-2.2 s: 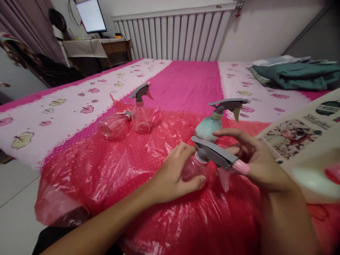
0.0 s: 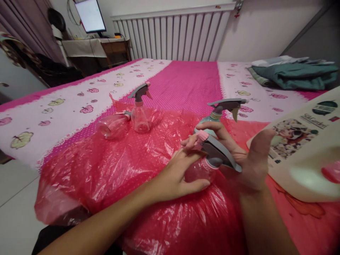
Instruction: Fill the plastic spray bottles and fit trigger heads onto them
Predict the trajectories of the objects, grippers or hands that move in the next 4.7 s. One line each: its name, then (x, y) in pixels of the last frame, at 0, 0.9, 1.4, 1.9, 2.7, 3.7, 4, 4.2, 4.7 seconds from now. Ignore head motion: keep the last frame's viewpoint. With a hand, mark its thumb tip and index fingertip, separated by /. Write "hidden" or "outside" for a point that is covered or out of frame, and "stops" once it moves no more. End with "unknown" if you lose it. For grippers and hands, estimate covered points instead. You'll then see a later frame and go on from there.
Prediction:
clear pink plastic bottle: (200, 171) (195, 168) (194, 168) (191, 167) (195, 174) (199, 172) (200, 174) (200, 172) (197, 169)
grey and pink trigger head: (217, 151) (216, 148) (215, 148) (210, 146) (200, 147) (213, 150) (218, 155) (217, 149) (216, 146)
left hand: (215, 187)/(215, 153) (208, 178)/(205, 152) (207, 176)/(205, 150) (205, 174)/(201, 149) (204, 177)/(203, 154) (213, 186)/(212, 155) (215, 190)/(215, 156) (215, 186)/(214, 153) (210, 180)/(210, 154)
right hand: (271, 123)/(197, 130) (218, 138)/(219, 129) (222, 148)/(221, 133) (212, 160)/(215, 134) (188, 159)/(189, 137) (267, 118)/(209, 118) (271, 123)/(198, 132) (264, 122)/(204, 127) (263, 116)/(217, 113)

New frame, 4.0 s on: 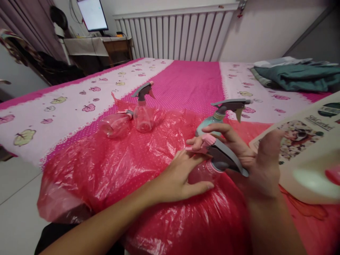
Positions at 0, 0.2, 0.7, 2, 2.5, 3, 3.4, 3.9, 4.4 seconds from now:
clear pink plastic bottle: (203, 174) (204, 171) (200, 169) (197, 168) (198, 174) (201, 171) (205, 174) (204, 173) (202, 170)
grey and pink trigger head: (223, 154) (222, 149) (219, 146) (218, 152) (207, 150) (214, 143) (222, 152) (223, 149) (222, 146)
left hand: (219, 190)/(219, 156) (219, 186)/(218, 153) (214, 180)/(213, 154) (211, 177)/(208, 151) (210, 177)/(209, 155) (211, 179)/(213, 151) (218, 188)/(217, 157) (219, 185)/(216, 156) (213, 178)/(212, 154)
right hand: (280, 123)/(203, 131) (272, 122)/(208, 127) (270, 116)/(221, 113) (215, 160)/(216, 137) (196, 161)/(199, 134) (200, 142)/(201, 127) (290, 133)/(212, 118) (290, 128)/(208, 122) (282, 117)/(228, 124)

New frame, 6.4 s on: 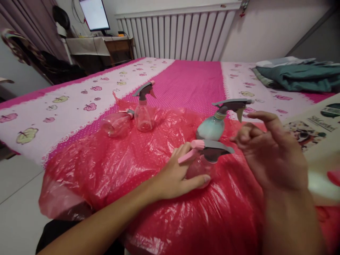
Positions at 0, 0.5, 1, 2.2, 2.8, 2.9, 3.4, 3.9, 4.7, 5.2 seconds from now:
clear pink plastic bottle: (200, 169) (201, 170) (203, 169) (208, 178) (202, 168) (202, 167) (200, 167) (201, 167) (200, 170) (203, 172)
grey and pink trigger head: (211, 149) (214, 151) (217, 145) (236, 159) (225, 147) (224, 146) (224, 150) (220, 155) (212, 146) (218, 144)
left hand: (212, 179)/(210, 154) (213, 181)/(214, 158) (215, 180)/(217, 148) (222, 192)/(223, 164) (215, 176)/(212, 154) (215, 175)/(210, 153) (212, 174)/(208, 154) (212, 175)/(210, 151) (209, 176)/(212, 159) (214, 180)/(216, 150)
right hand: (268, 127)/(250, 121) (207, 157)/(214, 136) (209, 144)/(210, 132) (255, 123)/(209, 126) (237, 131)/(238, 149) (235, 136)/(238, 153) (228, 167)/(238, 171) (205, 168)/(206, 133) (193, 150)/(198, 130) (201, 144)/(206, 129)

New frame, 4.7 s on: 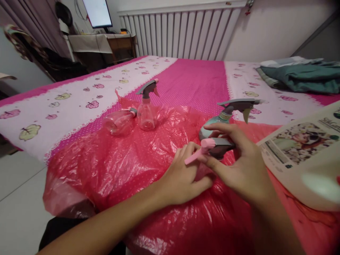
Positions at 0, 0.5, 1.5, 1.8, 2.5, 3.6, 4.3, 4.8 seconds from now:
clear pink plastic bottle: (205, 171) (208, 172) (214, 178) (209, 172) (208, 167) (202, 166) stops
grey and pink trigger head: (217, 146) (224, 144) (242, 155) (235, 150) (231, 146) (225, 148) (225, 151) (224, 153)
left hand: (213, 177)/(217, 159) (219, 181)/(221, 151) (229, 190)/(226, 162) (222, 182)/(220, 156) (220, 173)/(215, 151) (217, 172)/(210, 152) stops
right hand: (199, 150)/(204, 129) (208, 144)/(213, 129) (297, 129)/(225, 128) (275, 119)/(231, 123) (262, 121)/(243, 125) (230, 160)/(233, 143) (221, 160)/(221, 139) (210, 164)/(204, 136)

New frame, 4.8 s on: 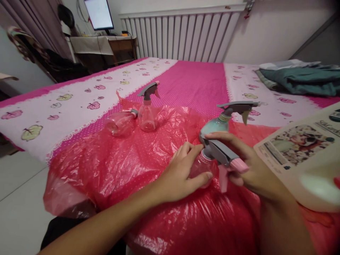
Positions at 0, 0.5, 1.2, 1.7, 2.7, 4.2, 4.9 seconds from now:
clear pink plastic bottle: (203, 167) (202, 168) (204, 172) (211, 176) (215, 175) (209, 170) (206, 169)
grey and pink trigger head: (223, 154) (220, 157) (218, 151) (230, 148) (234, 153) (227, 149) (227, 153)
left hand: (216, 174)/(210, 156) (216, 176)/(215, 152) (215, 178)/(217, 160) (221, 184)/(223, 157) (225, 184)/(222, 153) (218, 179)/(218, 158) (217, 175)/(213, 158)
right hand: (210, 165)/(204, 138) (204, 166)/(207, 144) (194, 151)/(213, 141) (206, 142)/(220, 138) (265, 122)/(211, 125) (245, 127)/(232, 130) (261, 175)/(270, 175)

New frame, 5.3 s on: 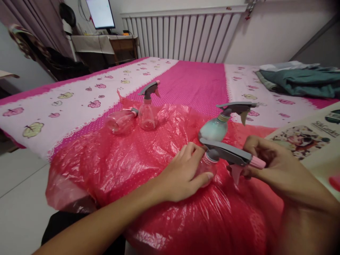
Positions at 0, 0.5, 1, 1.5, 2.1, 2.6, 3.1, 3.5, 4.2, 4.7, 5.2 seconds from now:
clear pink plastic bottle: (206, 167) (206, 165) (205, 166) (205, 169) (206, 170) (205, 170) (203, 173) stops
grey and pink trigger head: (229, 154) (226, 152) (222, 152) (215, 146) (216, 147) (216, 151) (221, 154) (218, 150) (218, 147) stops
left hand: (216, 175)/(212, 159) (216, 172)/(211, 159) (214, 172)/(213, 151) (211, 170)/(214, 162) (215, 173)/(216, 162) (220, 180)/(216, 156) (199, 154)/(216, 158) (201, 152)/(213, 151) (198, 156)/(211, 148) (200, 150)/(207, 147) (198, 147)/(206, 147)
right hand: (228, 168)/(253, 162) (225, 167)/(239, 156) (210, 165)/(212, 134) (198, 154)/(200, 136) (196, 154)/(203, 139) (214, 155)/(215, 141) (242, 143)/(216, 141) (225, 147)/(208, 146) (211, 150)/(208, 146) (203, 159)/(206, 142) (207, 157)/(209, 138)

